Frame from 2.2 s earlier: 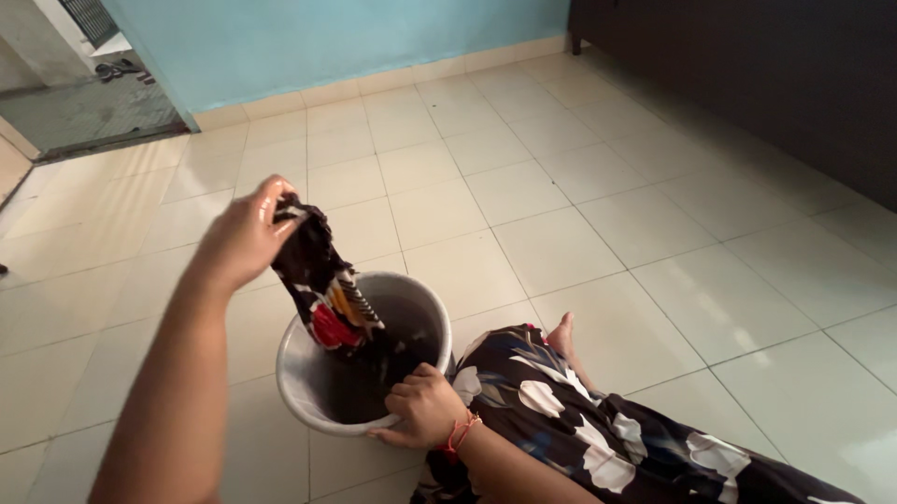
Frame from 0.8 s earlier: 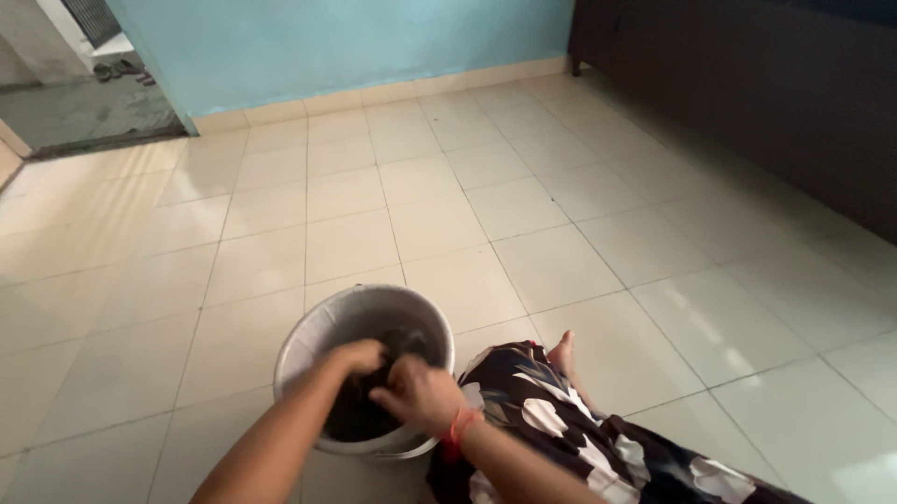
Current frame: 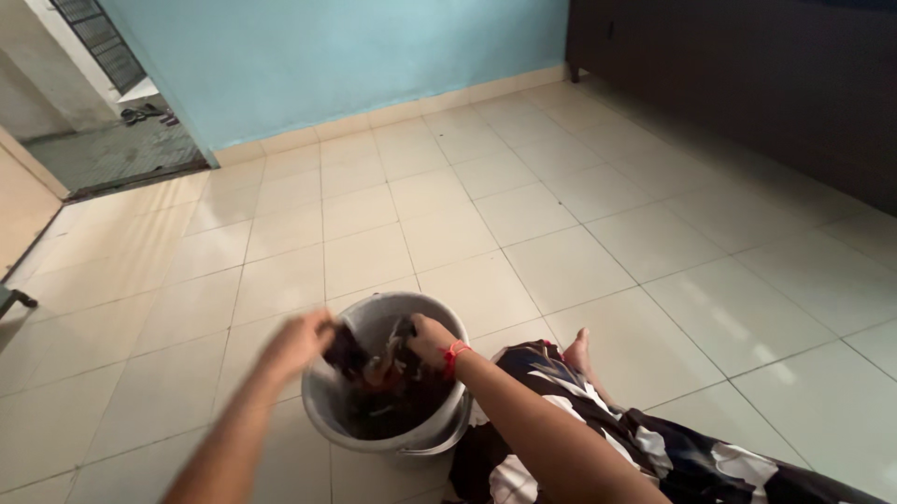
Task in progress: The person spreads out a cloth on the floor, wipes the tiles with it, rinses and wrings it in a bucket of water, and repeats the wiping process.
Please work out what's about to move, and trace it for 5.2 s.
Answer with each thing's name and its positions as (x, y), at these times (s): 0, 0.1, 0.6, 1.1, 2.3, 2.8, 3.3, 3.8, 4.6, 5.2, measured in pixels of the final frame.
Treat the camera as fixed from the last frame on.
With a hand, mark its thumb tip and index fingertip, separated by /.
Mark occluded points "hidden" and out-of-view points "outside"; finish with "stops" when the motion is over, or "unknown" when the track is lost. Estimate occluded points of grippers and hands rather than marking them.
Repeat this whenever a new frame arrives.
dark brown patterned cloth: (376, 361) (388, 362) (392, 352) (370, 333) (392, 339) (386, 365) (399, 343) (399, 334) (392, 387) (391, 415)
left hand: (330, 336)/(328, 324) (369, 392)/(364, 363) (377, 360)/(389, 356) (343, 346)/(351, 323) (397, 332)/(388, 330) (384, 331)/(403, 336) (401, 331)/(392, 332) (391, 323)/(389, 330) (405, 367)/(404, 374) (414, 399)/(414, 413)
right hand: (406, 338)/(409, 325) (403, 334)/(402, 314) (419, 316)/(419, 298) (389, 347)/(384, 335) (399, 326)/(403, 336) (395, 340)/(401, 331) (405, 317)/(417, 331) (402, 322)/(413, 330) (390, 358)/(401, 358) (388, 388)/(395, 385)

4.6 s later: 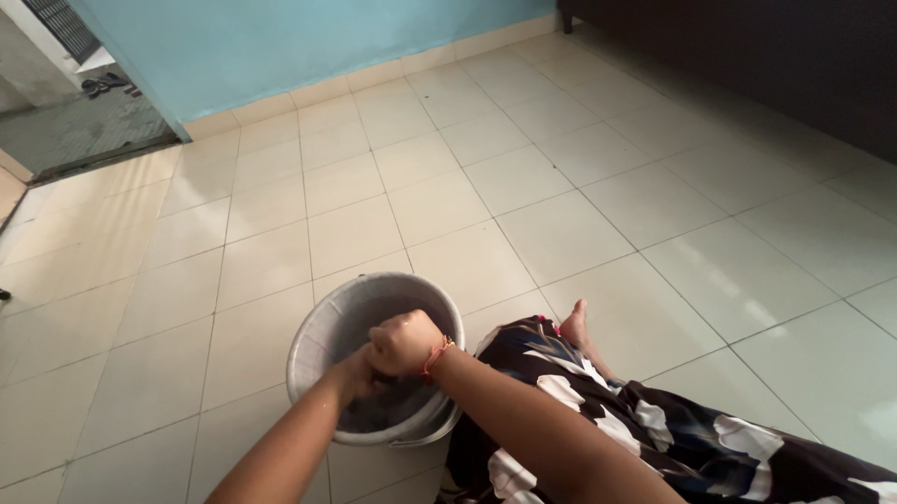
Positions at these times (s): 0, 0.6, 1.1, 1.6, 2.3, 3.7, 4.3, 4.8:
dark brown patterned cloth: (380, 374) (381, 403) (359, 320) (612, 251) (795, 292) (677, 298) (655, 311) (768, 256)
left hand: (393, 349)/(393, 356) (406, 380)/(406, 395) (351, 299)/(349, 301) (578, 257)/(570, 215) (668, 253)/(685, 247) (597, 203)/(597, 205) (551, 224)/(549, 227) (598, 223)/(600, 228)
right hand: (374, 347)/(385, 346) (373, 379)/(381, 376) (369, 309)/(388, 300) (650, 272)/(658, 246) (889, 276)/(877, 276) (780, 348)/(780, 341) (816, 344)/(813, 341) outside

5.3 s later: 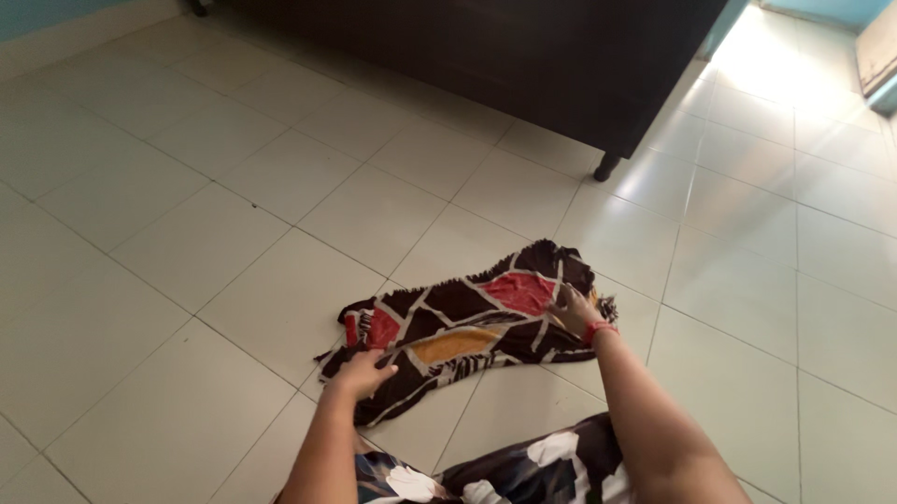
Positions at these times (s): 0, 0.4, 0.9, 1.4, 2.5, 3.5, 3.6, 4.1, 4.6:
dark brown patterned cloth: (462, 326) (450, 327) (357, 333) (403, 319) (373, 332) (439, 360) (434, 367) (397, 375) (411, 323)
left hand: (396, 369)/(384, 358) (406, 358)/(382, 335) (359, 338)/(312, 357) (379, 336)/(347, 337) (354, 325)/(305, 334) (412, 344)/(388, 345) (411, 343)/(388, 344) (392, 338)/(356, 316) (397, 348)/(363, 328)
right hand: (544, 307)/(560, 284) (501, 280)/(524, 252) (315, 378)/(278, 343) (449, 259)/(468, 234) (335, 348)/(317, 325) (485, 378)/(483, 331) (465, 414)/(472, 398) (394, 361)/(384, 324) (436, 274)/(454, 250)

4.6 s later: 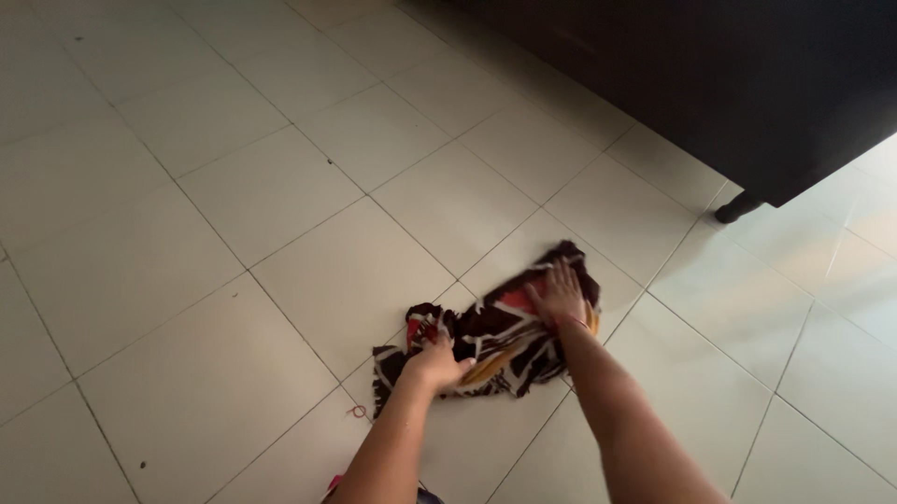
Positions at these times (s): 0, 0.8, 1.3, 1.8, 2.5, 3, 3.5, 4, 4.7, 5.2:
dark brown patterned cloth: (488, 333) (467, 396) (454, 326) (502, 337) (442, 384) (473, 319) (519, 356) (468, 365) (493, 318) (507, 358)
left hand: (470, 361)/(438, 325) (484, 357)/(460, 366) (455, 347)/(420, 315) (470, 359)/(450, 351) (457, 360)/(433, 343) (456, 363)/(430, 331) (474, 375)/(442, 384) (463, 364)/(446, 337) (463, 364)/(453, 334) (466, 369)/(461, 365)
right hand: (527, 286)/(553, 262) (470, 431)/(484, 399) (464, 291)/(475, 268) (574, 323)/(606, 307) (434, 405)/(433, 381) (514, 273)/(542, 256) (592, 354)/(632, 354) (457, 380)/(484, 346) (536, 281)/(573, 270) (555, 375)/(595, 371)

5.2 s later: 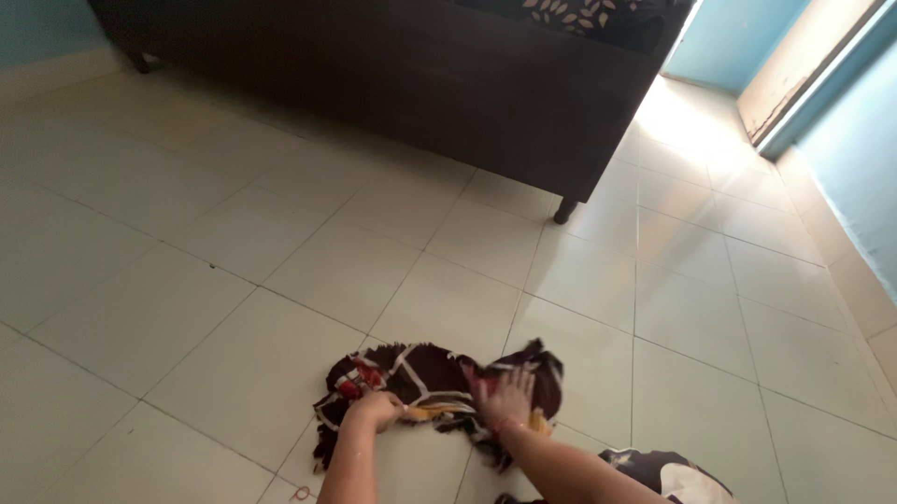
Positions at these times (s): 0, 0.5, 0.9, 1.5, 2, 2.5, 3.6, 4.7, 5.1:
dark brown patterned cloth: (437, 386) (376, 392) (400, 368) (448, 382) (440, 381) (399, 373) (495, 417) (500, 360) (467, 379)
left hand: (405, 410)/(399, 411) (385, 402)/(360, 391) (401, 402)/(377, 379) (412, 411)/(380, 382) (423, 426)/(381, 395) (427, 420)/(374, 404) (434, 420)/(418, 391) stops
right hand: (481, 384)/(510, 368) (374, 413)/(375, 374) (419, 332)/(436, 307) (502, 361)/(525, 350) (480, 329)/(505, 313) (355, 381)/(354, 347) (556, 449)/(562, 399) (560, 346)/(592, 330) (491, 399)/(495, 352)

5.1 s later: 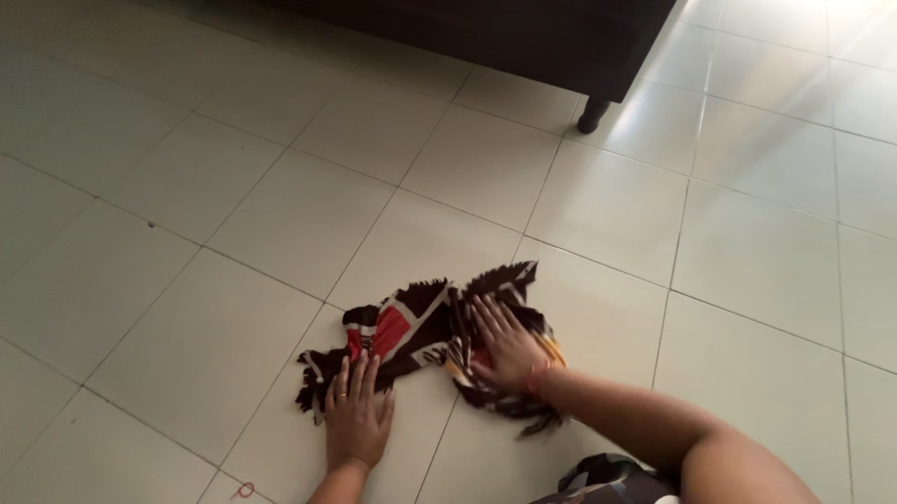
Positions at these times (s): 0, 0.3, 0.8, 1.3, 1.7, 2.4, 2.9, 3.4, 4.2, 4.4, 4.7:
dark brown patterned cloth: (437, 340) (448, 317) (440, 369) (456, 329) (413, 356) (446, 318) (422, 336) (494, 321) (423, 318) (451, 296) (468, 320)
right hand: (468, 361)/(474, 304) (501, 260)/(523, 221) (460, 382)/(478, 326) (479, 255)/(516, 222) (401, 360)/(387, 309) (466, 280)/(502, 242) (432, 285)/(430, 241) (582, 298)/(629, 276) (442, 295)/(445, 258) (517, 258)/(541, 221) (542, 326)/(573, 288)

